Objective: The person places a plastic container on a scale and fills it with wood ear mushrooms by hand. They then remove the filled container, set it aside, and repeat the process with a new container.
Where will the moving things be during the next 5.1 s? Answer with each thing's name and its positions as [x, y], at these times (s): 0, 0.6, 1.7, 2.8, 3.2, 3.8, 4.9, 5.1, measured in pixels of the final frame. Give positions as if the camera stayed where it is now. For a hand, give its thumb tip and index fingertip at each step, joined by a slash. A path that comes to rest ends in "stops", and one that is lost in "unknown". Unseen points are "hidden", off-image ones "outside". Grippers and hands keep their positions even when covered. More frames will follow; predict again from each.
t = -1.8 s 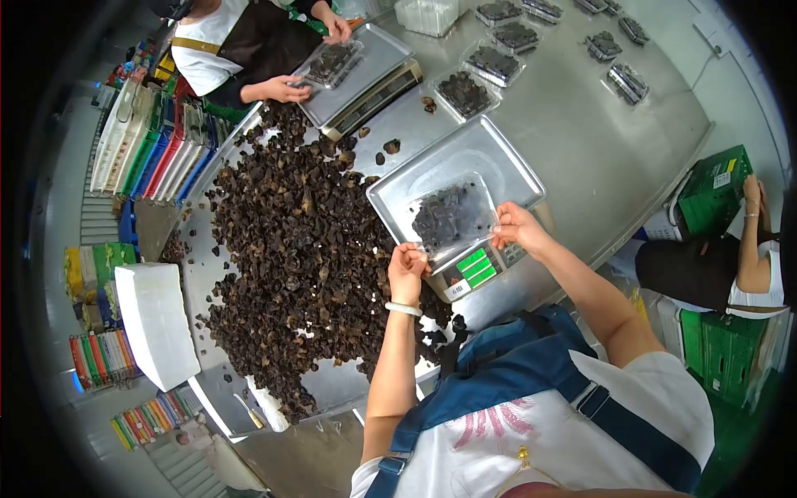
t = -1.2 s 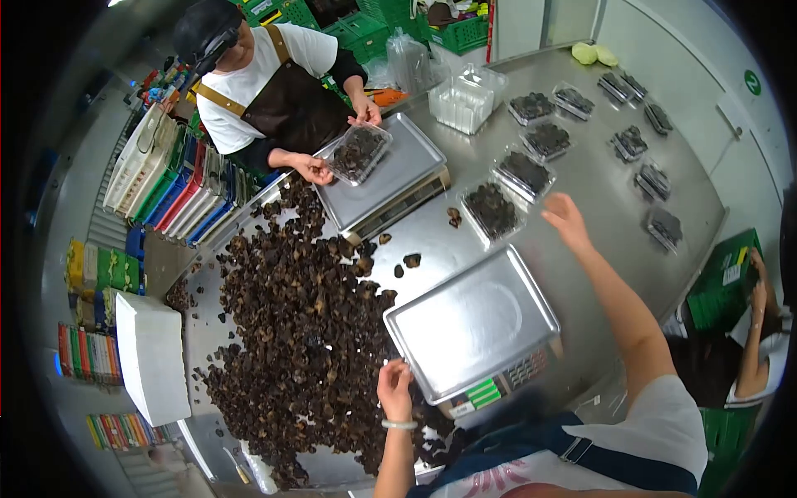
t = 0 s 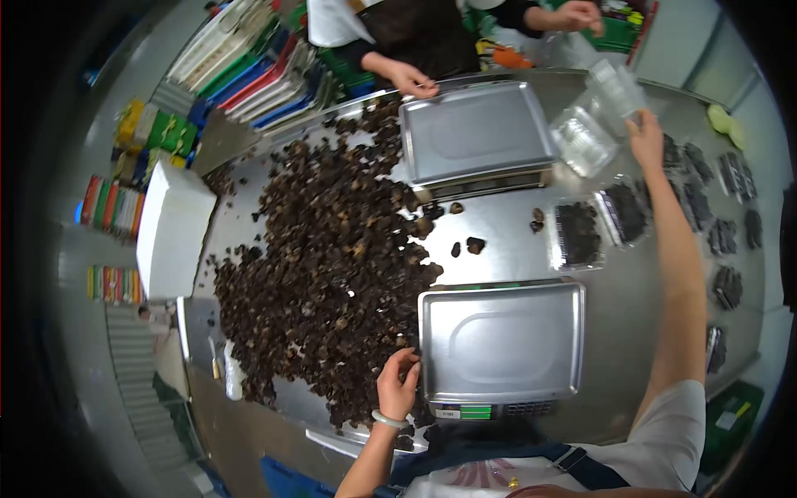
stack of clear plastic containers: [616, 93] [384, 362] [283, 404] stops
handful of wood ear mushrooms: hidden hidden hidden hidden hidden [336, 357] [442, 354] [477, 363]
left hand: [418, 366]/[412, 351] [343, 390]/[381, 373] [256, 416]/[253, 413] [296, 335]/[290, 311] [307, 334]/[303, 316] [314, 365]/[309, 354] [397, 382]/[396, 372] [462, 379]/[463, 371]
right hand: [628, 119]/[638, 110] [447, 437]/[437, 433] [442, 394]/[436, 375] [308, 330]/[294, 312] [324, 332]/[312, 315] [337, 368]/[332, 355] [482, 378]/[478, 356] [516, 389]/[515, 371]

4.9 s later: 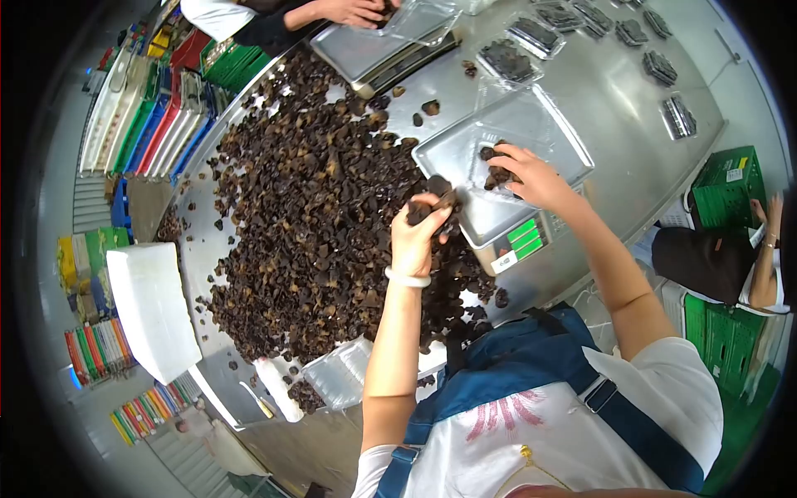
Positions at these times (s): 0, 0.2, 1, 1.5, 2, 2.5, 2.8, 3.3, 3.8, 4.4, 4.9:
clear plastic clamshell container: [488, 162] [488, 162] [488, 162] [488, 162] [488, 162] [488, 162] [488, 162] [488, 162] [484, 158] [496, 179] [591, 100]
handful of wood ear mushrooms: [463, 187] [499, 166] [489, 170] [489, 175] [489, 175] [492, 175] [506, 171] [502, 174] [502, 174] [495, 179] [592, 100]
left hand: [445, 210]/[437, 203] [499, 166]/[493, 158] [496, 216]/[480, 197] [421, 378]/[414, 384] [419, 324]/[410, 309] [453, 226]/[436, 208] [484, 172]/[477, 161] [365, 290]/[350, 284] [421, 140]/[425, 140] [467, 217]/[460, 212] [361, 345]/[340, 349]
right hand: [512, 184]/[494, 162] [546, 173]/[533, 153] [525, 190]/[521, 180] [433, 296]/[425, 292] [434, 284]/[423, 277] [516, 171]/[508, 151] [560, 167]/[554, 159] [566, 154]/[560, 143] [532, 176]/[530, 163] [542, 190]/[539, 182] [623, 138]/[617, 133]

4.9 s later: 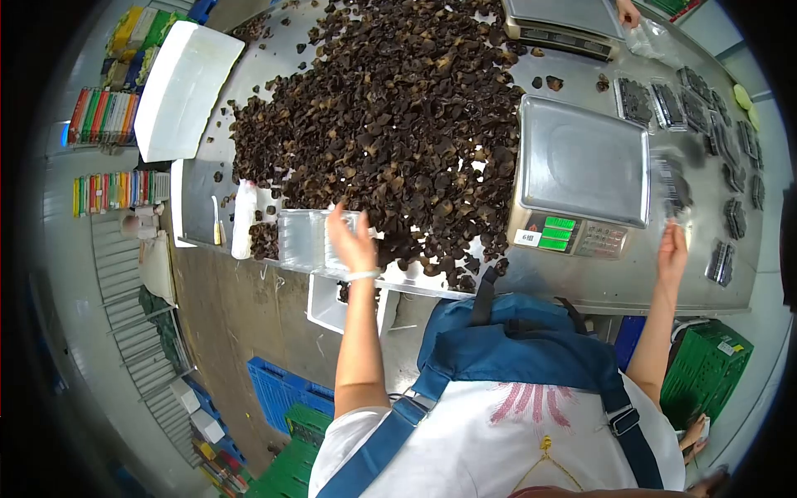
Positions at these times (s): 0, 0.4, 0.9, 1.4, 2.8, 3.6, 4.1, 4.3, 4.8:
clear plastic clamshell container: [673, 187] [723, 231] [723, 231] [723, 231] [723, 231] hidden hidden hidden hidden
clear plastic clamshell container: hidden hidden [511, 141] [601, 149] stops
handful of wood ear mushrooms: [674, 187] [723, 231] [723, 231] [723, 231] [723, 231] hidden hidden hidden hidden
handful of wood ear mushrooms: hidden hidden hidden hidden [430, 196] [474, 184] [607, 163] [584, 162] [584, 162]
left hand: [362, 214]/[341, 205] [355, 265]/[347, 269] [425, 219]/[417, 200] [467, 258]/[467, 231] [415, 211]/[411, 188] [469, 197]/[472, 155] [595, 172]/[612, 137] [588, 152]/[589, 118] [500, 134]/[496, 115]
right hand: [680, 229]/[677, 221] [568, 204]/[573, 182] [471, 224]/[468, 221] [493, 223]/[485, 203] [453, 202]/[442, 180] [481, 200]/[482, 161] [608, 189]/[620, 151] [628, 193]/[646, 172] [611, 192]/[619, 172]

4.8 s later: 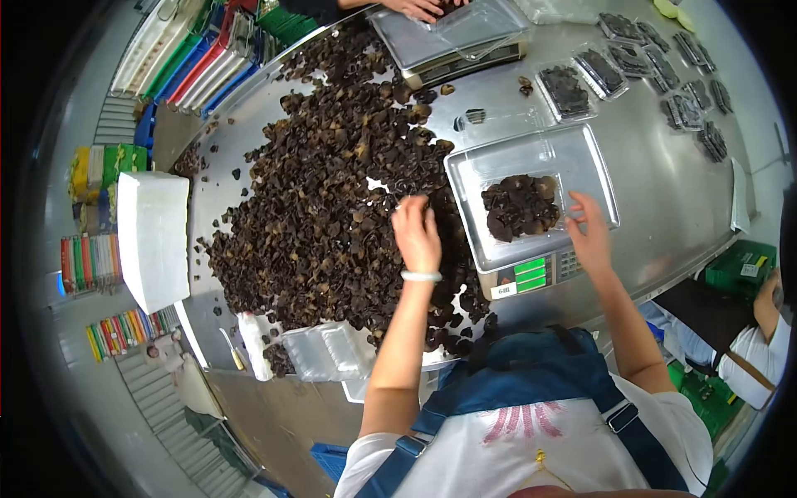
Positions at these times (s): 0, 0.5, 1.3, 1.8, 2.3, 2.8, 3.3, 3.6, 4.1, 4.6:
clear plastic clamshell container: [514, 187] [514, 187] [514, 187] [514, 187] [517, 187] [522, 212] [579, 188] [688, 172] stops
clear plastic clamshell container: hidden hidden hidden hidden hidden hidden hidden hidden [351, 250] [532, 176]
handful of wood ear mushrooms: [521, 207] [521, 207] [521, 207] [521, 207] [521, 207] [520, 211] [579, 188] [688, 172] stops
left hand: [434, 214]/[422, 198] [410, 194]/[404, 185] [462, 330]/[475, 314] [437, 299]/[438, 290] [459, 154]/[458, 154] [492, 236]/[475, 227] [403, 291]/[380, 273] [368, 354]/[357, 351] [386, 350]/[381, 346] [427, 339]/[387, 323]
right hand: [567, 220]/[569, 195] [576, 227]/[575, 210] [474, 338]/[472, 329] [548, 194]/[559, 178] [597, 222]/[595, 215] [563, 232]/[560, 219] [615, 228]/[615, 213] [624, 195]/[616, 183] [406, 368]/[391, 361] [458, 295]/[436, 276]

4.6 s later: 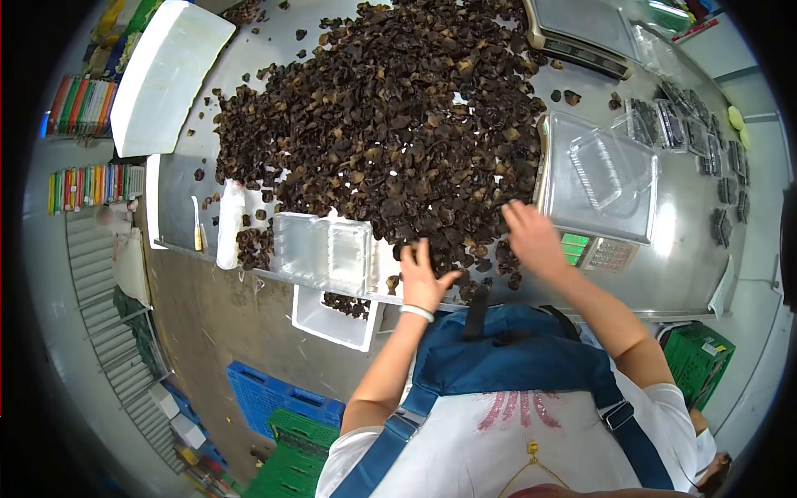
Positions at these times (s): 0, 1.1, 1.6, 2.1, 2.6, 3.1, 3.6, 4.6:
handful of wood ear mushrooms: hidden [449, 216] [462, 212] [622, 170] [618, 171] [620, 190] stops
left hand: [454, 273]/[423, 239] [441, 234]/[438, 201] [459, 229]/[455, 190] [602, 185]/[624, 146] [602, 184]/[608, 154] [607, 158]/[610, 146] [617, 145]/[619, 142] [616, 111]/[607, 121]
right hand: [516, 235]/[506, 207] [472, 235]/[462, 201] [470, 228]/[467, 193] [610, 190]/[631, 163] [626, 198]/[630, 185] [625, 139]/[620, 128] [635, 150]/[640, 142] [622, 208]/[630, 190]

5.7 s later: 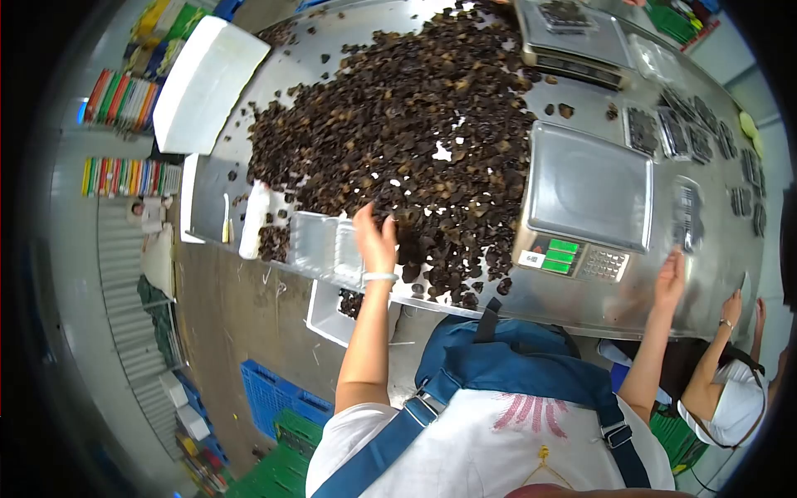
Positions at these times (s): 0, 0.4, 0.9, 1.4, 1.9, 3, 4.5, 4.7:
clear plastic clamshell container: [686, 214] hidden hidden hidden hidden [713, 224] stops
clear plastic clamshell container: hidden hidden [422, 156] [603, 166] [606, 179] stops
handful of wood ear mushrooms: [686, 217] hidden hidden hidden hidden [713, 224] stops
handful of wood ear mushrooms: hidden hidden hidden hidden hidden [413, 159] [421, 190] [440, 195]
left hand: [390, 218]/[372, 204] [356, 263]/[357, 261] [400, 302]/[384, 292] [375, 267]/[360, 250] [363, 263]/[352, 250] [407, 169]/[412, 145] [420, 203]/[427, 170] [441, 208]/[446, 173]
right hand: [680, 258]/[677, 248] [520, 233]/[517, 222] [461, 224]/[448, 211] [590, 192]/[589, 165] [431, 290]/[411, 284] [419, 182]/[412, 160] [420, 202]/[425, 173] [435, 206]/[445, 175]

